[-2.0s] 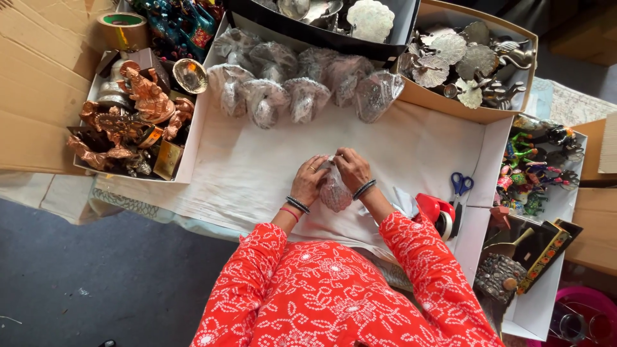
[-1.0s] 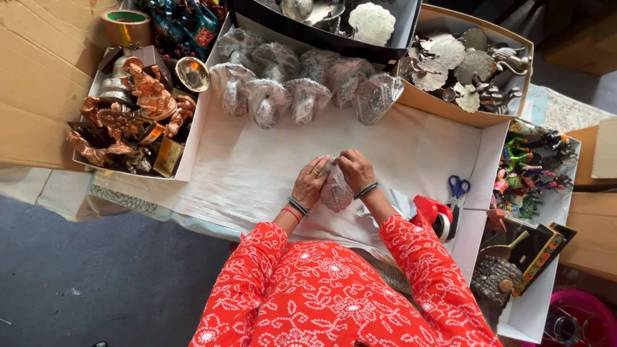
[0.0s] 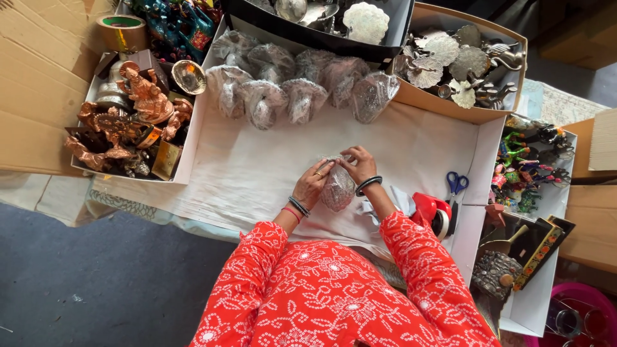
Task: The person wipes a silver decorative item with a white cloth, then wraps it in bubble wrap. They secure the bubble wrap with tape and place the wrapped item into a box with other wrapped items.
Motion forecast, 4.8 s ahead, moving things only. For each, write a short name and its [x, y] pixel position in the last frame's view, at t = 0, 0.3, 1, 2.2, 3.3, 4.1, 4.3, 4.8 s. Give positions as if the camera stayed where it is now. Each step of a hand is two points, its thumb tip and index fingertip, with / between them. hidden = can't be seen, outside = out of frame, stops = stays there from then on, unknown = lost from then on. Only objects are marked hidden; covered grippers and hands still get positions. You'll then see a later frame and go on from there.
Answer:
bubble-wrapped silver ornament: [336, 187] [336, 188] [335, 187] [359, 196] [371, 202] [371, 201] [370, 202] [364, 199]
left hand: [323, 178]/[331, 167] [323, 175]/[326, 168] [327, 181]/[332, 160] [363, 188]/[375, 175] [367, 191]/[376, 168] [368, 191]/[376, 170] [367, 190]/[374, 173] [361, 189]/[370, 174]
right hand: [337, 160]/[343, 153] [338, 161]/[343, 160] [339, 167]/[343, 159] [369, 179]/[367, 181] [431, 254]/[432, 255] [423, 275]/[420, 276] [421, 274]/[418, 277] [388, 208]/[385, 206]

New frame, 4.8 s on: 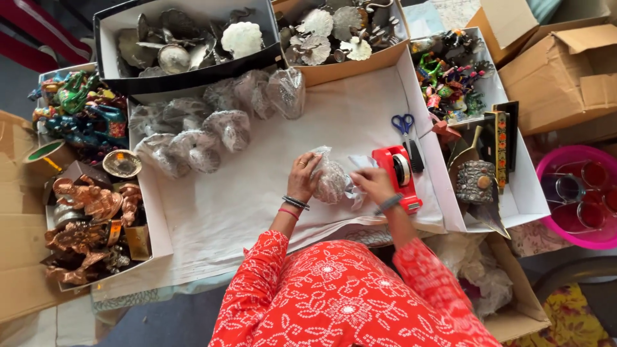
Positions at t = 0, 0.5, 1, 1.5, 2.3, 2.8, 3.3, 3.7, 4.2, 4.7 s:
right hand: [353, 175]/[351, 174] [324, 167]/[333, 163] [328, 172]/[338, 180] [324, 163]/[335, 163] [331, 167]/[334, 167] [324, 163]/[328, 165] [336, 172]/[338, 173] [424, 195]/[425, 193] [417, 203]/[422, 203] [418, 215]/[417, 214]

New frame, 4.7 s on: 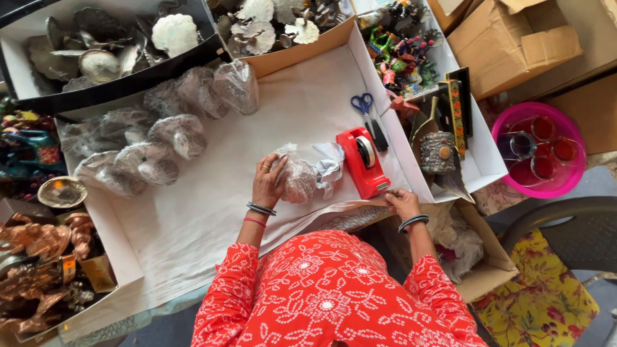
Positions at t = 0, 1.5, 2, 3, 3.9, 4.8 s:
right hand: [386, 193]/[386, 193] [289, 159]/[295, 162] [287, 159]/[293, 163] [291, 168]/[304, 170] [300, 195]/[290, 180] [384, 179]/[385, 178]

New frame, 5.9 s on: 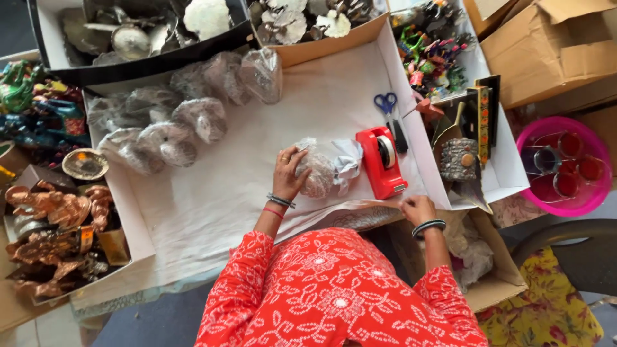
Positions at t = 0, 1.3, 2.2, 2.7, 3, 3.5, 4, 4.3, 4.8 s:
bubble-wrapped silver ornament: [314, 172] [312, 174] [301, 170] [301, 172] [305, 172] [310, 171] [324, 169] [319, 168] [319, 167]
left hand: [310, 171]/[305, 152] [307, 173]/[302, 154] [272, 168]/[272, 164] [280, 170]/[283, 172] [290, 170]/[295, 178] [304, 165]/[299, 173] [319, 160]/[311, 167] [315, 158]/[308, 166] [296, 152]/[294, 156]
right hand: [402, 204]/[404, 209] [317, 171]/[330, 163] [307, 177]/[319, 155] [308, 182]/[316, 157] [312, 182]/[320, 157] [342, 193]/[347, 179] [415, 177]/[417, 175] [403, 180]/[404, 176] [405, 184]/[404, 186]

